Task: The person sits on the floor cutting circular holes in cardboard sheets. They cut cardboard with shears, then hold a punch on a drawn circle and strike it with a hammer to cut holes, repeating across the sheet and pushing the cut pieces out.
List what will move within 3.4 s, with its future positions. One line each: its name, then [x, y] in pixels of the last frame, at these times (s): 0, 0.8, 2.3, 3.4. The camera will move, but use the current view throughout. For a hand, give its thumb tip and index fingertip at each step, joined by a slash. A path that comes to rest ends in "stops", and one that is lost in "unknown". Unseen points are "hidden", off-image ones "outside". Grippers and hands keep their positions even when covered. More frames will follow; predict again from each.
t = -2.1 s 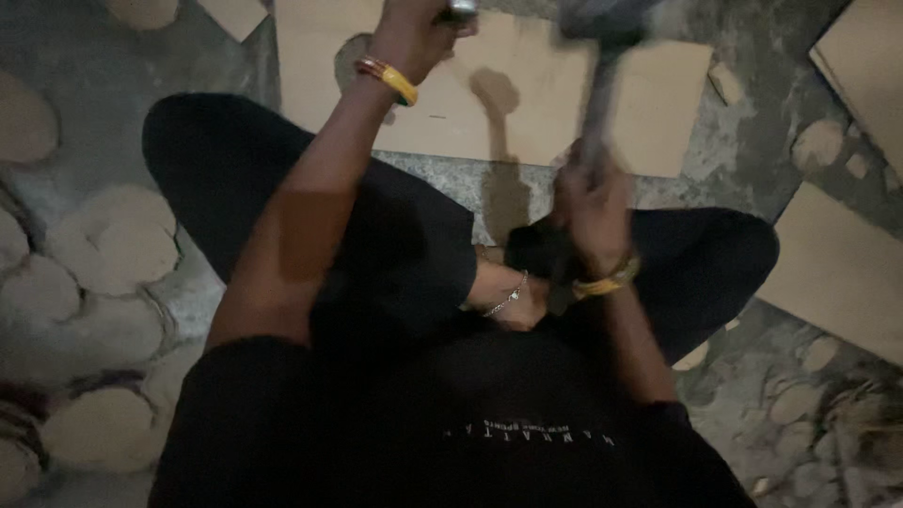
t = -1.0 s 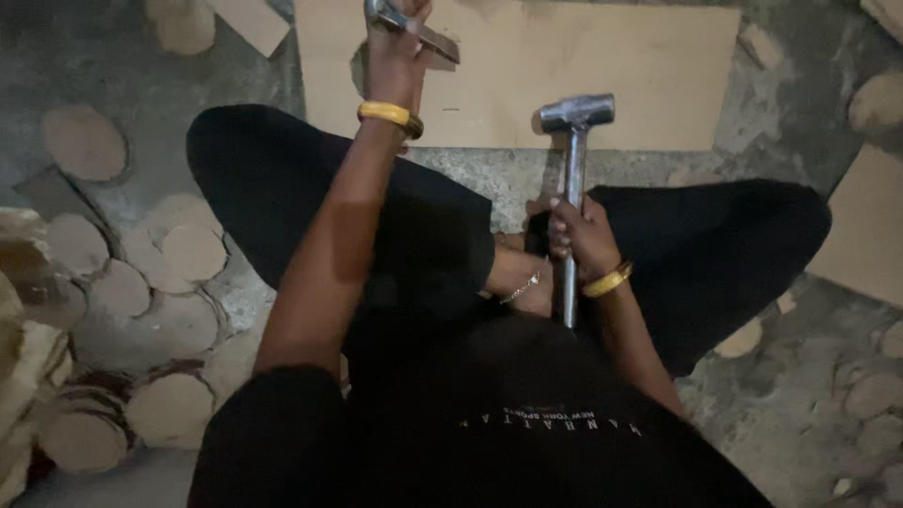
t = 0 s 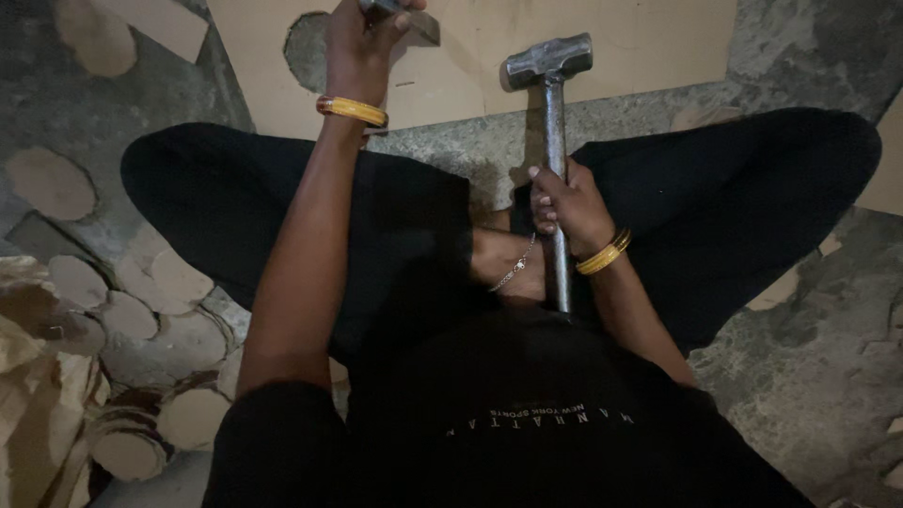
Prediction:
steel hammer: [555, 138] outside [552, 142] [561, 142]
metal chisel punch: [402, 14] outside outside hidden
left hand: [409, 14]/[407, 4] [476, 2]/outside outside unknown
right hand: [533, 171]/[541, 175] outside [536, 180]/[545, 180] [537, 181]/[552, 182]

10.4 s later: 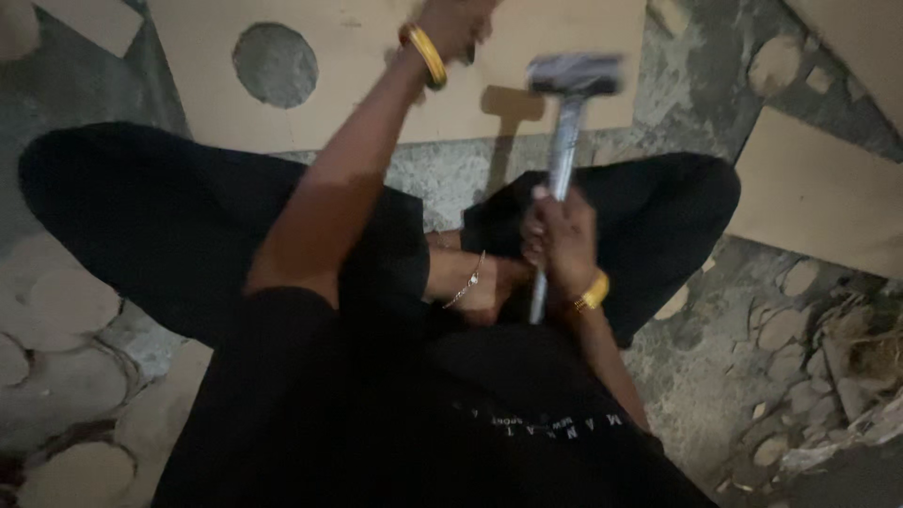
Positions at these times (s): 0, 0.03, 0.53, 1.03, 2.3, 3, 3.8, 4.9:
steel hammer: [564, 152] [590, 127] [562, 91] [534, 181] [533, 180] [865, 130] [512, 193] [511, 187]
metal chisel punch: [472, 25] [472, 25] [510, 39] [458, 58] hidden [489, 73] [324, 46] [349, 43]
right hand: [545, 192]/[552, 207] [566, 188]/[571, 202] [559, 160]/[579, 151] [513, 214]/[519, 220] [518, 201]/[517, 220] [901, 228]/[891, 221] [508, 204]/[505, 212] [502, 202]/[497, 201]

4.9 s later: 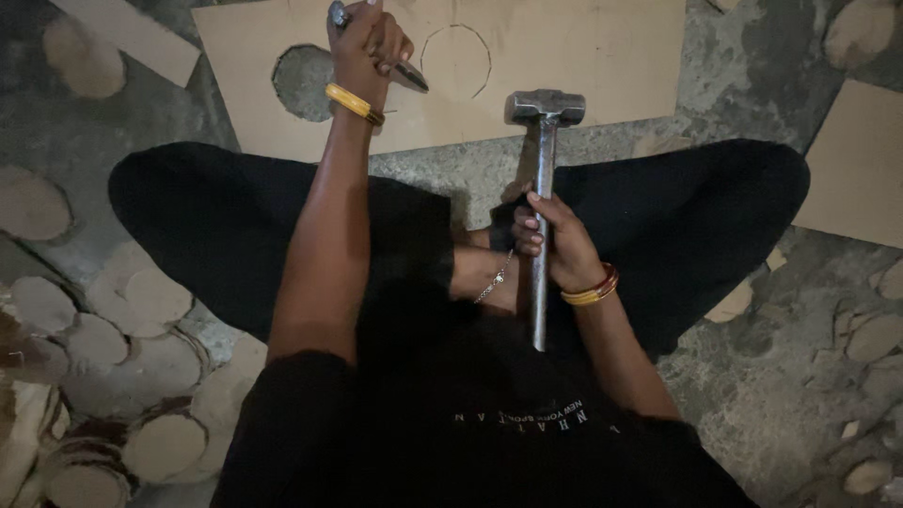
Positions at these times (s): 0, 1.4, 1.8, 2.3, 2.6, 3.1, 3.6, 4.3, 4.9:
steel hammer: [545, 181] [560, 176] [555, 175] [885, 4] [546, 140] [559, 174] [574, 138] [577, 138] [565, 172]
metal chisel punch: [378, 49] [425, 56] [420, 59] [474, 61] [480, 56] [432, 68] [437, 60] [497, 72] [448, 56]
left hand: outside/[367, 48] outside/[434, 26] [436, 7]/[437, 40] [502, 42]/[482, 75] [511, 39]/[487, 68] [432, 4]/[432, 37] [466, 23]/[464, 54] [519, 48]/[514, 59] [467, 10]/[462, 42]
right hand: [535, 196]/[530, 195] [540, 202]/[553, 207] [533, 202]/[546, 208] [879, 171]/outside [540, 206]/[554, 185] [541, 216]/[549, 216] [550, 201]/[560, 191] [552, 219]/[564, 214] [542, 217]/[554, 223]

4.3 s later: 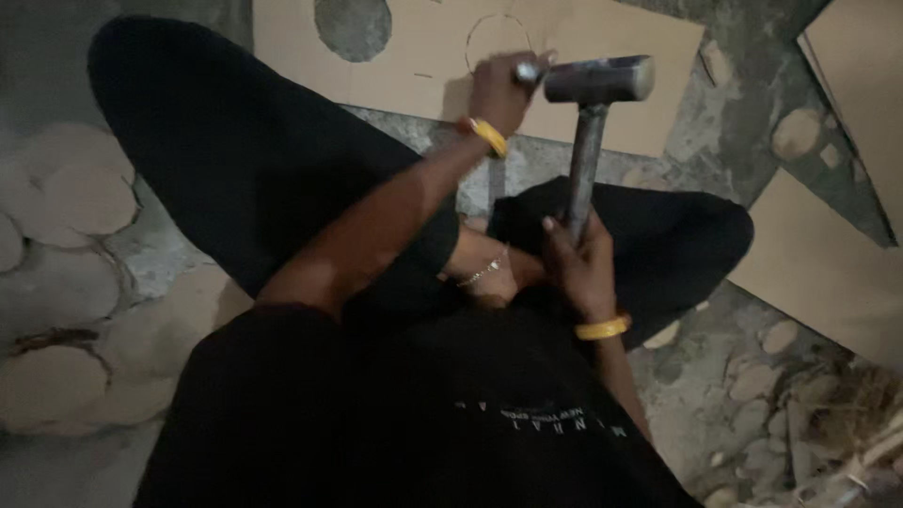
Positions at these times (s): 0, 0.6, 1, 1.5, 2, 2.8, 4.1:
steel hammer: [587, 152] [561, 184] [594, 175] [647, 162] [558, 159] [541, 199] [544, 222]
metal chisel punch: [525, 73] [484, 43] [535, 80] [541, 79] [349, 71] outside outside
cardboard sheet with round holes: [473, 65] [473, 65] [473, 65] [473, 65] [481, 40] outside outside
cut cardboard disc: hidden hidden hidden hidden [496, 45] hidden [577, 160]
left hand: [553, 56]/[542, 67] [516, 5]/[500, 34] [565, 64]/[541, 86] [568, 71]/[549, 76] [399, 65]/outside outside outside
right hand: [548, 221]/[558, 219] [532, 220]/[541, 228] [767, 210]/[793, 202] [583, 227]/[585, 235] [533, 209]/[539, 219] [523, 229]/[531, 249] [612, 116]/[614, 101]

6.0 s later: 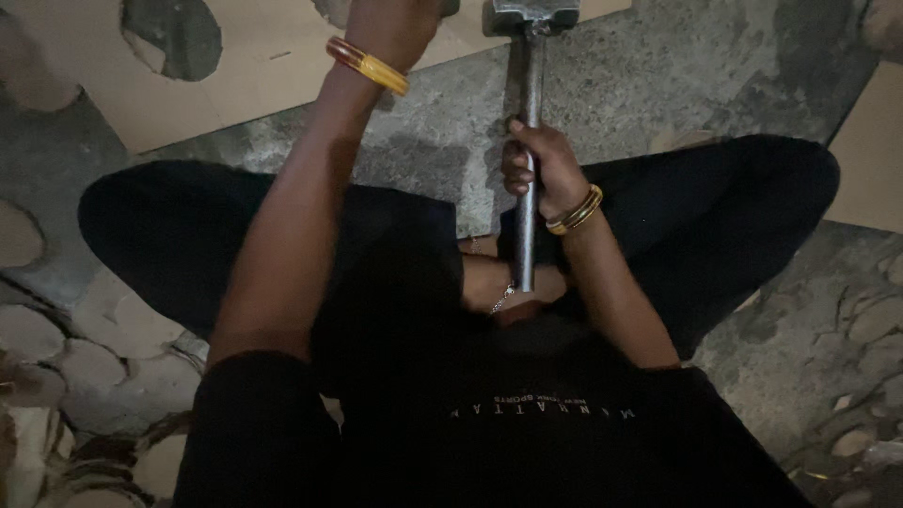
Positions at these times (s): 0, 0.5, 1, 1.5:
right hand: [517, 119]/[515, 134] [522, 116]/[523, 136] [527, 115]/[536, 125] outside

